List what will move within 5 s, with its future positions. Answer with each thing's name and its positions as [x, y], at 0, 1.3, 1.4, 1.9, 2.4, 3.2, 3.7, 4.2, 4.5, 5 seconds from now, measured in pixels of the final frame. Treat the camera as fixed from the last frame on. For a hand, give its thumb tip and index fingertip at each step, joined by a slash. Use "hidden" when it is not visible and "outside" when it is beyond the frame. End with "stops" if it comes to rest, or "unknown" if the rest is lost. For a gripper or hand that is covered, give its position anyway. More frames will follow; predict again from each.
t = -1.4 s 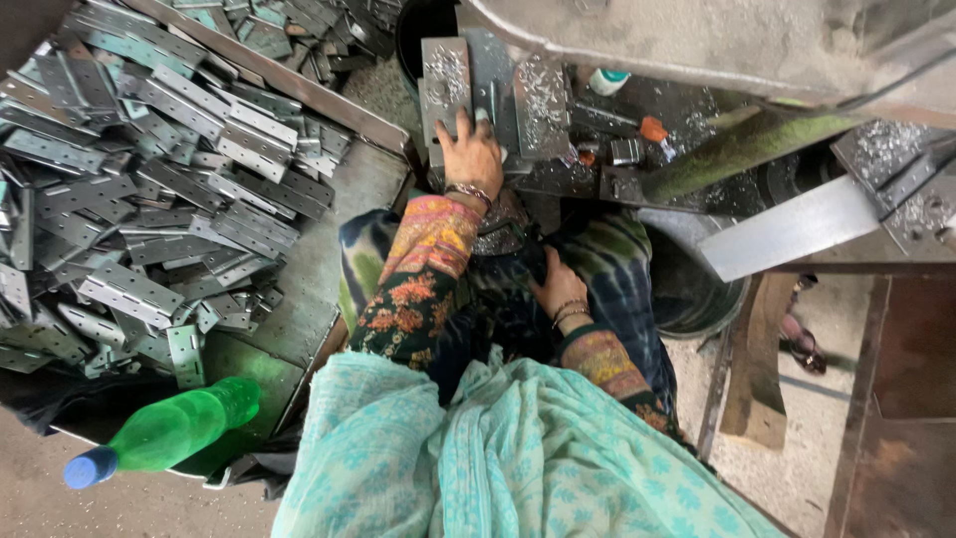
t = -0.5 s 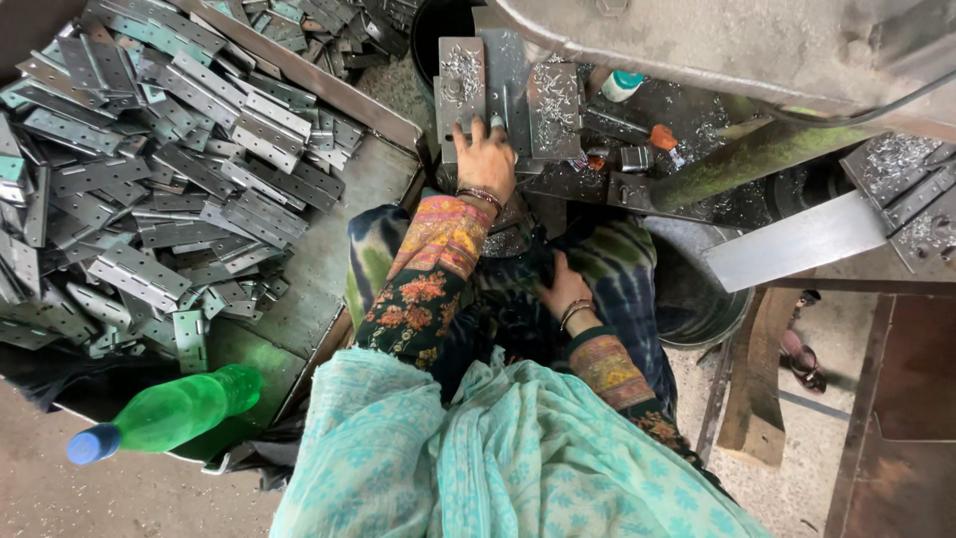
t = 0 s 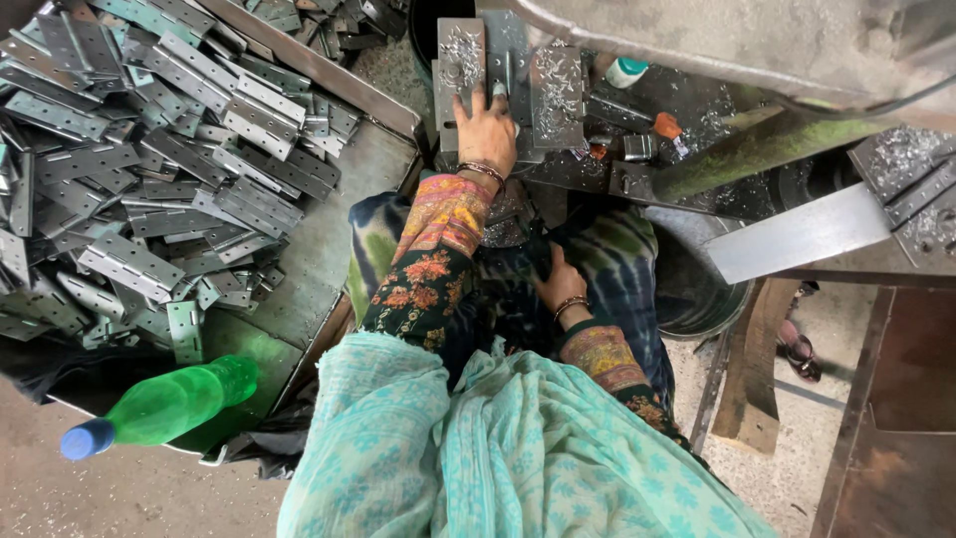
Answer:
steel hinge: [508, 75] [506, 58] [506, 54] [505, 44] stops
steel hinge: hidden hidden hidden hidden [231, 195] [231, 166] [258, 166] [508, 112] [507, 118] [507, 102]
left hand: [504, 135]/[500, 124] [507, 124]/[502, 115] [505, 129]/[505, 115] [367, 122]/[352, 87] [297, 210]/[260, 193] [284, 199]/[251, 177] [294, 179]/[257, 155] [513, 167]/[516, 135] [515, 180]/[515, 162] [510, 150]/[511, 145]
right hand: [528, 278]/[552, 246] [533, 277]/[555, 243] [535, 282]/[556, 248] [537, 269]/[560, 227] [536, 272]/[559, 231] [535, 271]/[559, 228] [537, 271]/[562, 230] [540, 267]/[565, 224] [538, 270]/[564, 228] [538, 272]/[562, 233]

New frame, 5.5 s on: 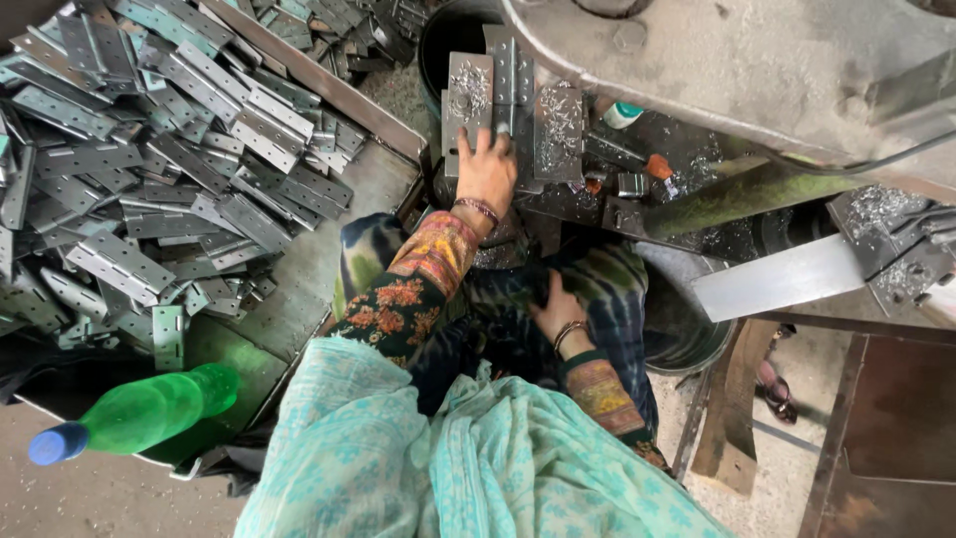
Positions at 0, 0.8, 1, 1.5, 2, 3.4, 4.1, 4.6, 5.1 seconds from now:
steel hinge: [514, 70] [510, 43] hidden hidden hidden hidden hidden hidden hidden
steel hinge: [512, 133] [509, 104] [510, 88] [510, 84] [510, 76] [550, 159] [509, 136] [509, 116] [508, 112]
dark cloth-wrapped lever handle: [538, 285] [538, 277] [536, 281] [538, 275] [530, 282] hidden [537, 239] [533, 273] [530, 286]
left hand: [505, 166]/[508, 148] [503, 140]/[497, 132] [501, 133]/[496, 128] [493, 152]/[496, 130] [497, 139]/[500, 121] [525, 153]/[522, 143] [506, 179]/[498, 160] [502, 162]/[497, 148] [500, 156]/[501, 138]
right hand: [528, 301]/[553, 264] [533, 296]/[553, 261] [528, 298]/[551, 263] [530, 293]/[551, 259] [521, 295]/[548, 264] [558, 184]/[575, 164] [534, 245]/[542, 216] [523, 289]/[548, 257] [519, 302]/[544, 269]

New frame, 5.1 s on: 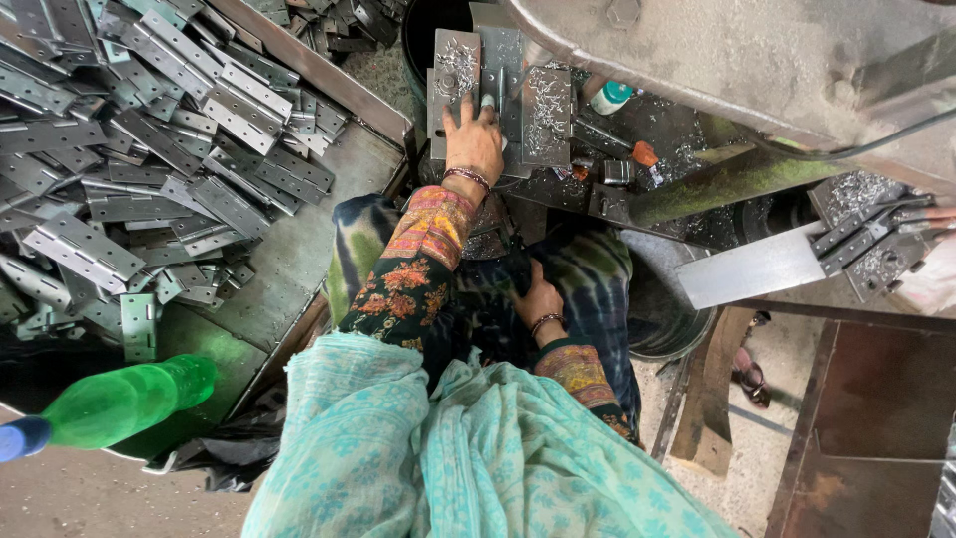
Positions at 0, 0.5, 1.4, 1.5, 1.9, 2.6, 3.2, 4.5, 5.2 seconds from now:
steel hinge: [502, 96] [501, 83] [503, 57] [505, 59] [493, 56] [493, 56] [493, 56] [499, 39] [497, 9]
steel hinge: hidden hidden hidden hidden hidden [284, 158] [301, 122] [498, 106] [505, 80]
dark cloth-wrapped lever handle: [520, 273] [526, 266] [522, 272] [521, 273] [532, 259] [526, 255] [524, 256] [519, 266] [521, 264]
left hand: [493, 140]/[493, 122] [495, 123]/[489, 111] [503, 123]/[496, 110] [504, 126]/[494, 114] [468, 115]/[453, 81] [322, 182]/[280, 173] [326, 145]/[255, 130] [492, 139]/[490, 116] [497, 129]/[493, 112]
right hand: [508, 289]/[534, 256] [520, 288]/[541, 251] [510, 285]/[537, 251] [509, 284]/[534, 254] [522, 275]/[542, 239] [513, 272]/[536, 235] [513, 274]/[537, 236] [508, 280]/[533, 246] [511, 274]/[535, 243]

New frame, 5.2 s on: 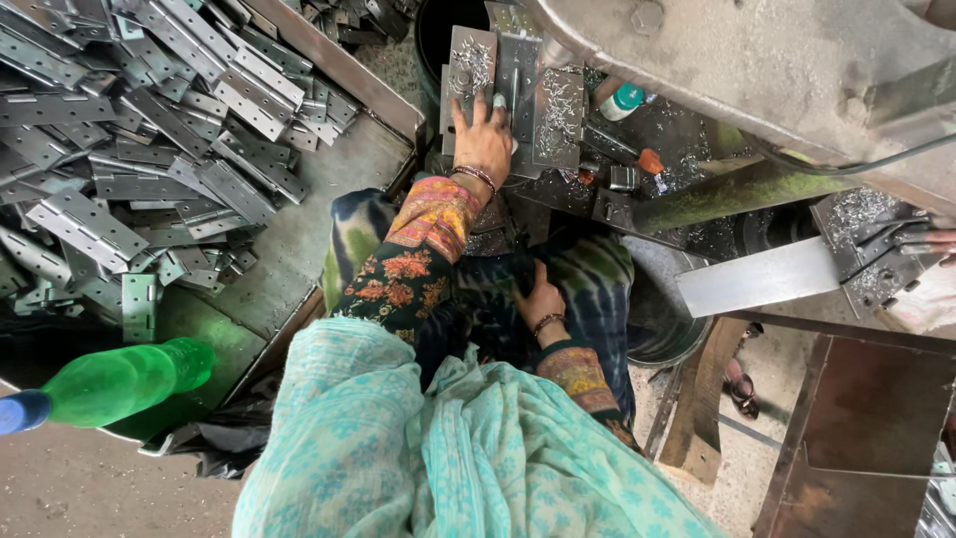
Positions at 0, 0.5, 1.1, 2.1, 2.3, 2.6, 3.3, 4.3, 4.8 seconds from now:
steel hinge: [517, 93] [513, 84] [517, 68] [505, 142] [511, 141] [533, 171] [505, 133] [511, 107] [513, 91]
left hand: [507, 140]/[504, 123] [508, 122]/[509, 99] [511, 125]/[505, 104] [492, 183]/[493, 160] [496, 185]/[498, 168] [517, 160]/[511, 149] [502, 167]/[490, 146] [496, 151]/[499, 128] [506, 140]/[502, 122]
right hand: [513, 284]/[538, 255] [508, 292]/[535, 262] [519, 289]/[543, 258] [522, 289]/[549, 253] [519, 283]/[544, 249] [554, 222]/[568, 195] [512, 200]/[515, 156] [526, 288]/[549, 252] [515, 288]/[542, 256]

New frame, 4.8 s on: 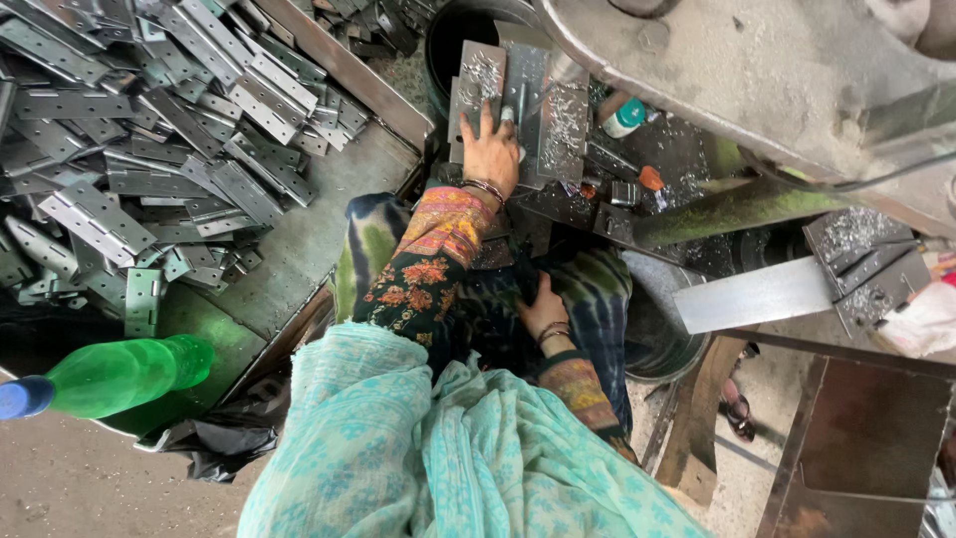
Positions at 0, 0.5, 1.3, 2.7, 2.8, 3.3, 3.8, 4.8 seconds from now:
steel hinge: [521, 108] [524, 100] [520, 78] [512, 78] [512, 78] [512, 78] [512, 78] [521, 71]
steel hinge: hidden hidden hidden [238, 159] [253, 149] [510, 131] [505, 144] [514, 133]
left hand: [513, 152]/[511, 136] [516, 140]/[509, 128] [521, 140]/[511, 128] [280, 179]/[231, 156] [287, 171]/[231, 132] [508, 166]/[524, 150] [504, 189]/[513, 160] [503, 165]/[497, 146]

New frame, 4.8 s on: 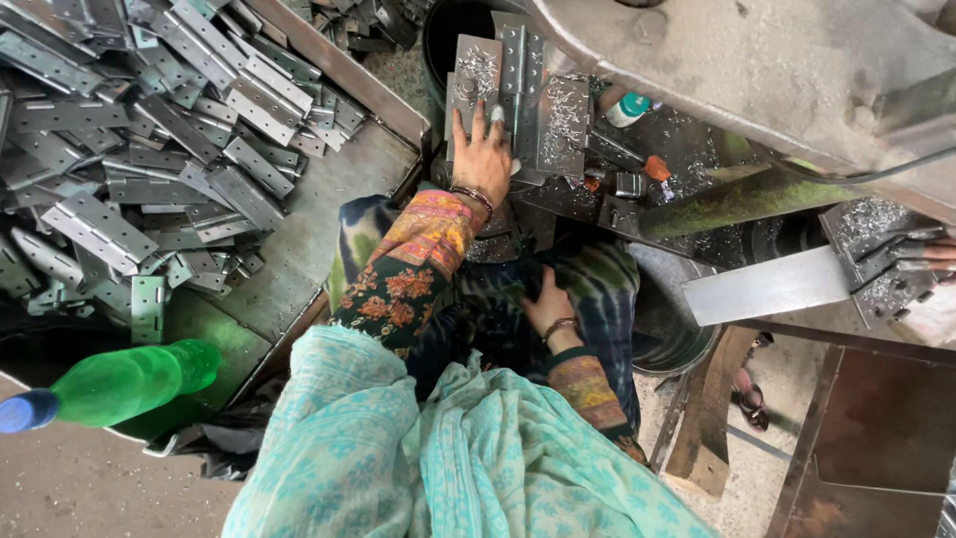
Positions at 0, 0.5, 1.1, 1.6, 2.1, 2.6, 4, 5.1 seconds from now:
steel hinge: [521, 60] [513, 39] hidden hidden hidden hidden hidden hidden
steel hinge: [517, 124] [517, 96] [516, 85] [519, 76] [518, 81] [525, 72] [558, 169] [513, 127]
dark cloth-wrapped lever handle: [532, 281] [525, 286] [543, 271] [537, 274] [543, 273] [532, 286] hidden [541, 257]
left hand: [506, 158]/[499, 138] [509, 150]/[510, 133] [515, 141]/[514, 122] [515, 146]/[515, 130] [512, 136]/[513, 113] [516, 134]/[516, 112] [532, 165]/[529, 153] [507, 164]/[504, 152]
right hand: [518, 292]/[547, 261] [514, 298]/[540, 268] [534, 288]/[555, 253] [523, 284]/[547, 257] [534, 290]/[553, 255] [521, 297]/[544, 267] [563, 196]/[579, 178] [532, 271]/[548, 232]

